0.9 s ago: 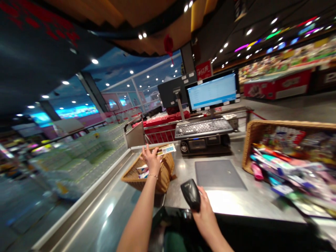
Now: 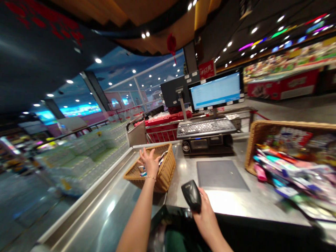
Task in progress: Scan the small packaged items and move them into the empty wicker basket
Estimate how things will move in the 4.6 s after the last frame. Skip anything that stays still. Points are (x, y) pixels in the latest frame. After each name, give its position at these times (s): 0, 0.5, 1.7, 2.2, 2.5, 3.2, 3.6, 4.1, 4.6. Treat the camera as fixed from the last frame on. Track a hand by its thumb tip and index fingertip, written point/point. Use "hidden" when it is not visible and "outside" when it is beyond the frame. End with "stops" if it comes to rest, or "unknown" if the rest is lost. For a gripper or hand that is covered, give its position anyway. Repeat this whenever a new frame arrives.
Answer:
black handheld barcode scanner: (192, 195) (193, 194) (204, 191) (212, 190) (218, 190) (234, 191) (244, 193) (256, 196) (271, 199)
left hand: (158, 156)/(155, 150) (163, 154)/(160, 147) (187, 156)/(185, 148) (199, 156)/(197, 148) (208, 159)/(206, 149) (228, 164)/(228, 154) (239, 167)/(240, 156) (251, 168)/(253, 158) (280, 175)/(275, 166)
right hand: (196, 206)/(193, 190) (198, 206)/(194, 189) (207, 200)/(205, 185) (214, 201)/(214, 184) (220, 202)/(220, 185) (234, 198)/(235, 186) (243, 200)/(247, 190) (254, 201)/(260, 192) (265, 199)/(276, 194)

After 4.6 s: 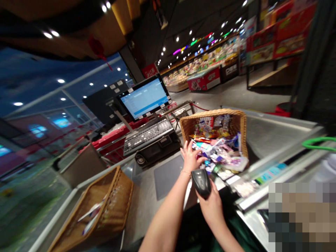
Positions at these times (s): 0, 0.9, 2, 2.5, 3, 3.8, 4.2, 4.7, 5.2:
left hand: (205, 158)/(202, 151) (212, 160)/(208, 147) (210, 148)/(210, 148) (200, 150)/(199, 151) (202, 154)/(202, 151) (206, 151)/(215, 151) (204, 151)/(208, 155) (204, 148)/(203, 145) (204, 149)/(203, 147)
right hand: (198, 186)/(205, 176) (201, 183)/(207, 176) (204, 186)/(209, 179) (204, 188)/(209, 180) stops

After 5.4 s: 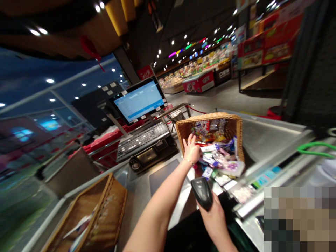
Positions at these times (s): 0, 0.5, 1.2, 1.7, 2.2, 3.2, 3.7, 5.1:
black handheld barcode scanner: (202, 193) (202, 192) (196, 195) (192, 196) (185, 201) (177, 208) (175, 210) (168, 221)
white toothbrush pack with purple end: (208, 148) (205, 150) (188, 160) (184, 166) (177, 169) (166, 176) (162, 178) (151, 183)
left hand: (200, 152)/(199, 151) (197, 152)/(197, 152) (183, 162)/(182, 163) (178, 169)/(177, 168) (171, 173)/(171, 173) (161, 181)/(161, 181) (157, 183)/(156, 183) (147, 188)/(147, 187)
right hand: (200, 196)/(203, 188) (200, 197)/(203, 187) (194, 202)/(197, 191) (191, 204)/(194, 192) (185, 209)/(187, 195) (176, 217)/(177, 202) (173, 220)/(175, 204) (171, 229)/(166, 214)

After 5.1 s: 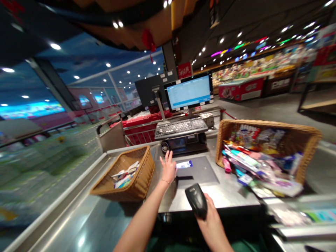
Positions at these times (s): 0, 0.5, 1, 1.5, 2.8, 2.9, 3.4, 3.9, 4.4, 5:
black handheld barcode scanner: (196, 200) (195, 201) (193, 202) (193, 203) (191, 205) (191, 205) (190, 205) (189, 205) (187, 206) (184, 209)
white toothbrush pack with purple end: (182, 165) (180, 164) (177, 163) (176, 163) (174, 163) (174, 162) (173, 160) (172, 160) (169, 159) (167, 158)
left hand: (175, 168)/(176, 167) (173, 167)/(173, 167) (171, 166)/(171, 166) (171, 166)/(170, 166) (169, 166)/(169, 167) (169, 166)/(169, 166) (168, 163)/(167, 164) (166, 163)/(165, 163) (164, 163)/(163, 163) (162, 162)/(161, 162)
right hand: (199, 207)/(195, 194) (197, 209)/(193, 196) (196, 210)/(191, 197) (195, 211)/(192, 197) (194, 212)/(190, 198) (194, 212)/(190, 198) (194, 213)/(191, 197) (192, 213)/(188, 198) (191, 214)/(186, 199) (187, 215)/(185, 200)

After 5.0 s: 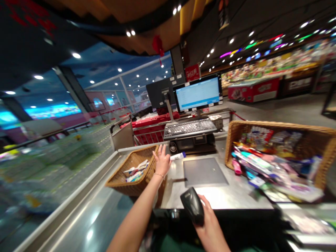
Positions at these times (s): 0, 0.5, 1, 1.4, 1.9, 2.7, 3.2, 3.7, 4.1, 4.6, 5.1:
black handheld barcode scanner: (193, 206) (190, 206) (187, 208) (187, 209) (185, 210) (183, 212) (183, 213) (183, 213) (182, 213) (183, 212) (184, 211)
white toothbrush pack with purple end: (175, 157) (173, 157) (171, 156) (170, 155) (167, 155) (159, 155) (156, 155) (153, 156) hidden hidden hidden
left hand: (171, 160)/(170, 161) (169, 160)/(168, 160) (167, 159)/(166, 159) (166, 159)/(164, 159) (162, 158)/(162, 158) (155, 159)/(154, 159) (152, 160)/(151, 160) (149, 161)/(148, 160) (149, 161)/(148, 160) (152, 161)/(151, 158) (156, 161)/(155, 158)
right hand: (196, 212)/(193, 198) (193, 215)/(190, 199) (190, 216)/(188, 200) (190, 216)/(187, 201) (189, 217)/(186, 201) (187, 221)/(184, 204) (186, 222)/(183, 205) (186, 221)/(183, 205) (187, 221)/(183, 204) stops

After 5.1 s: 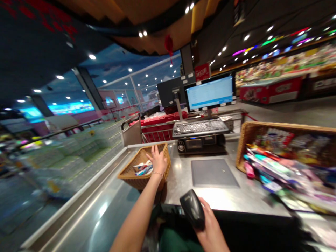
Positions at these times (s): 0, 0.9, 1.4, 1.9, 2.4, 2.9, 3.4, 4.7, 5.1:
black handheld barcode scanner: (193, 208) (195, 208) (198, 206) (200, 205) (203, 204) (206, 203) (208, 201) (216, 200) (220, 200)
left hand: (165, 158)/(164, 154) (170, 159)/(170, 155) (175, 159)/(174, 156) (178, 159)/(177, 156) (183, 160)/(182, 156) (186, 161)/(185, 157) (189, 161)/(188, 157) (199, 162)/(198, 158) (204, 162)/(203, 158)
right hand: (196, 217)/(193, 200) (199, 215)/(196, 199) (202, 213)/(198, 198) (204, 212)/(200, 197) (207, 212)/(203, 196) (210, 210)/(206, 194) (212, 210)/(209, 192) (219, 208)/(216, 192) (223, 208)/(220, 192)

